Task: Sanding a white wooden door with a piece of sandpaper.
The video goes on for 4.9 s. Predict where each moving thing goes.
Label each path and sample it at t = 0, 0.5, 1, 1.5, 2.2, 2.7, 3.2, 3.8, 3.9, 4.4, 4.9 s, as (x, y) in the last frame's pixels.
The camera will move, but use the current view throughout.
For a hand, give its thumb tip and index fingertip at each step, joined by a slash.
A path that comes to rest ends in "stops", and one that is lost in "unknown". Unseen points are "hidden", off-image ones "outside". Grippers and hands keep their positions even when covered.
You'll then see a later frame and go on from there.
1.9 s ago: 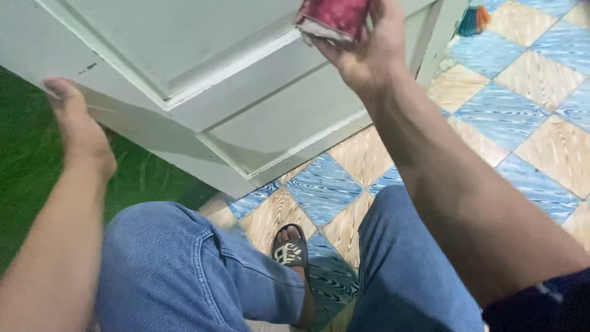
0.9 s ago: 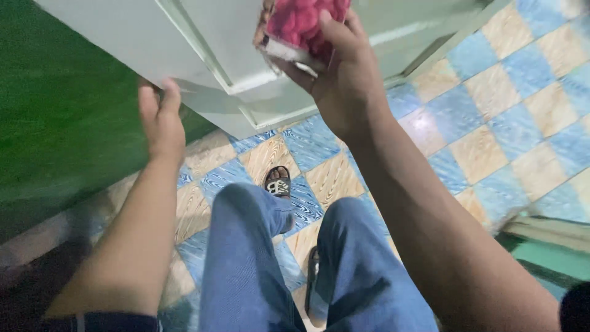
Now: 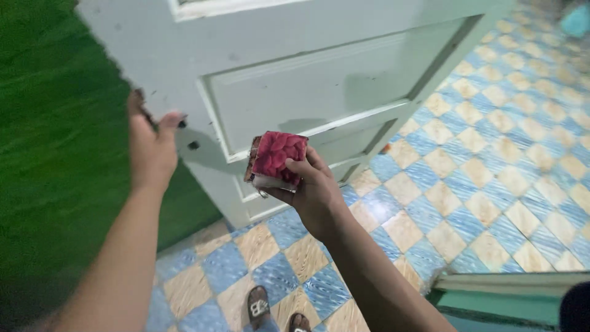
folded red and brown sandpaper: (277, 160) (400, 122) (518, 74) outside outside outside outside outside outside (454, 2) outside
left hand: (181, 113)/(145, 88) (172, 122)/(153, 120) (368, 110)/(365, 95) outside outside outside outside (505, 2)/outside (513, 7)/outside (446, 34)/(441, 2) (428, 0)/outside
right hand: (289, 162)/(282, 140) (412, 126)/(412, 107) (532, 77)/(523, 58) outside unknown

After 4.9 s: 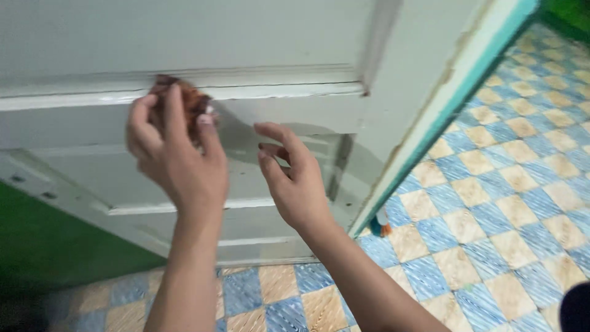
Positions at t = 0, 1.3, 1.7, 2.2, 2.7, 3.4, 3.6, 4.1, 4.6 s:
folded red and brown sandpaper: (182, 109) (413, 136) (336, 191) (355, 183) (292, 147) (334, 158) (339, 189) (238, 202) (322, 213)
left hand: (211, 122)/(179, 92) (412, 152)/(416, 124) (336, 189)/(324, 187) (344, 185)/(343, 184) (287, 152)/(266, 139) (343, 171)/(315, 149) (342, 199)/(321, 179) (242, 208)/(219, 197) (323, 208)/(316, 205)
right hand: (262, 155)/(260, 126) (441, 187)/(433, 170) (430, 218)/(420, 206) (420, 225)/(412, 214) (333, 190)/(325, 178) (340, 229)/(336, 219) (358, 241)/(354, 231) (337, 253)/(331, 245) (379, 270)/(371, 263)

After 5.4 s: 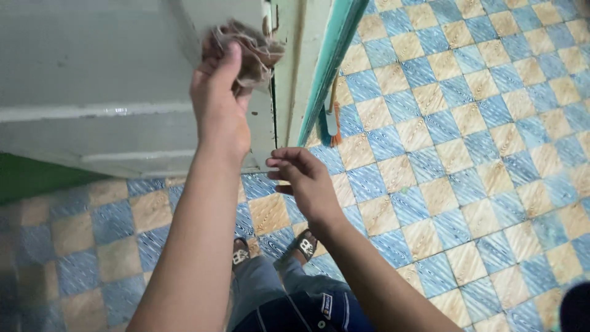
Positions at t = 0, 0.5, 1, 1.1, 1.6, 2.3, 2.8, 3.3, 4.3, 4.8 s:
folded red and brown sandpaper: (244, 55) (258, 129) (150, 132) (111, 135) (124, 133) (262, 125) (279, 157) (239, 167) (82, 195) (124, 191)
left hand: (233, 55)/(230, 48) (258, 122)/(256, 118) (140, 130)/(133, 132) (101, 127)/(102, 122) (114, 126)/(125, 120) (255, 121)/(261, 122) (266, 157)/(275, 145) (216, 172)/(221, 138) (46, 157)/(97, 139) (94, 171)/(90, 113)
right hand: (284, 164)/(276, 157) (294, 188)/(288, 184) (223, 188)/(220, 181) (197, 192)/(195, 185) (170, 211)/(170, 204) (271, 228)/(269, 221) (307, 208)/(295, 205) (269, 159)/(247, 153) (116, 235)/(121, 206) (149, 218)/(164, 191)

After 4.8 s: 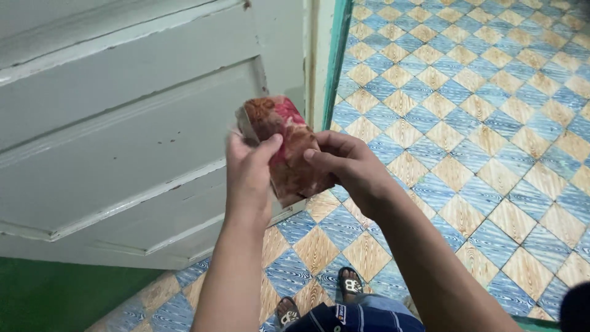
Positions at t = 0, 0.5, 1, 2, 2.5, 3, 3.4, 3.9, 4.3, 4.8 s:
folded red and brown sandpaper: (286, 149) (338, 167) (318, 184) (319, 143) (301, 160) (308, 174) (291, 178) (292, 188) (264, 199) (287, 190)
left hand: (274, 134)/(252, 114) (346, 168)/(336, 152) (314, 185)/(307, 181) (265, 188)/(262, 185) (267, 196)/(267, 189) (269, 201)/(271, 196) (266, 202)/(268, 196) (263, 202)/(265, 196) (261, 211)/(256, 201) (283, 199)/(281, 189)
right hand: (313, 150)/(304, 147) (351, 167)/(341, 149) (328, 175)/(322, 181) (310, 142)/(324, 131) (296, 163)/(300, 158) (303, 178)/(309, 172) (289, 182)/(294, 177) (285, 189)/(294, 185) (265, 204)/(267, 195) (286, 198)/(288, 186)

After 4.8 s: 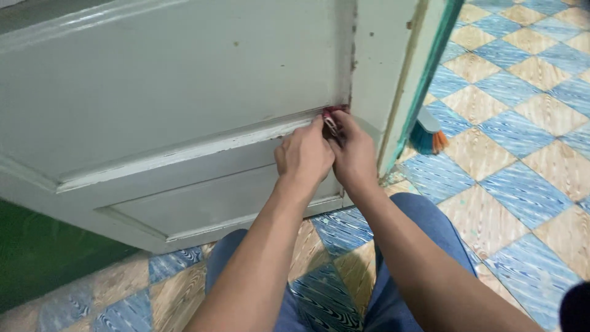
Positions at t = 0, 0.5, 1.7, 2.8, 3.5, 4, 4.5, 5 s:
folded red and brown sandpaper: (333, 123) (229, 146) (221, 141) (343, 139) (192, 176) (141, 57) (232, 72) (314, 85)
left hand: (320, 140)/(320, 120) (224, 168)/(217, 150) (222, 144)/(216, 149) (337, 148)/(331, 134) (191, 176)/(172, 176) (125, 42)/(94, 48) unknown
right hand: (329, 138)/(335, 113) (237, 165)/(232, 137) (302, 174)/(293, 164) (339, 171)/(340, 142) (228, 202)/(210, 174) (317, 136)/(316, 118) (376, 94)/(376, 68) (344, 142)/(339, 126)

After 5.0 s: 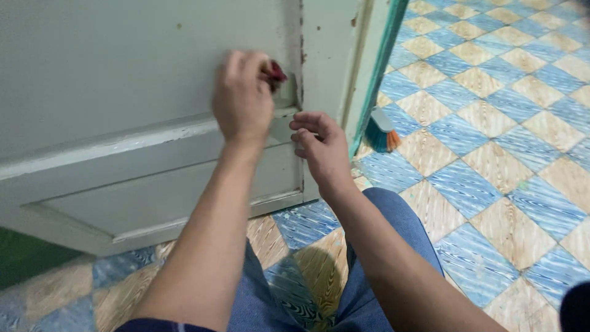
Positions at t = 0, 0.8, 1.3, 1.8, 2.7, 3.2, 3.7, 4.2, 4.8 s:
folded red and brown sandpaper: (271, 75) (226, 78) (176, 120) (317, 147) (321, 157) (311, 173) (354, 150) (274, 136) (160, 156)
left hand: (257, 80)/(260, 66) (213, 82)/(201, 68) (168, 119)/(150, 120) (310, 130)/(315, 126) (317, 140)/(324, 152) (308, 146)/(312, 163) (278, 164)/(273, 169) (247, 167)/(254, 171) (159, 154)/(140, 156)
right hand: (301, 132)/(297, 117) (278, 170)/(270, 159) (279, 176)/(274, 166) (336, 148)/(328, 151) (334, 157)/(324, 162) (324, 158)/(309, 163) (359, 137)/(358, 129) (252, 144)/(289, 126) (190, 182)/(188, 171)

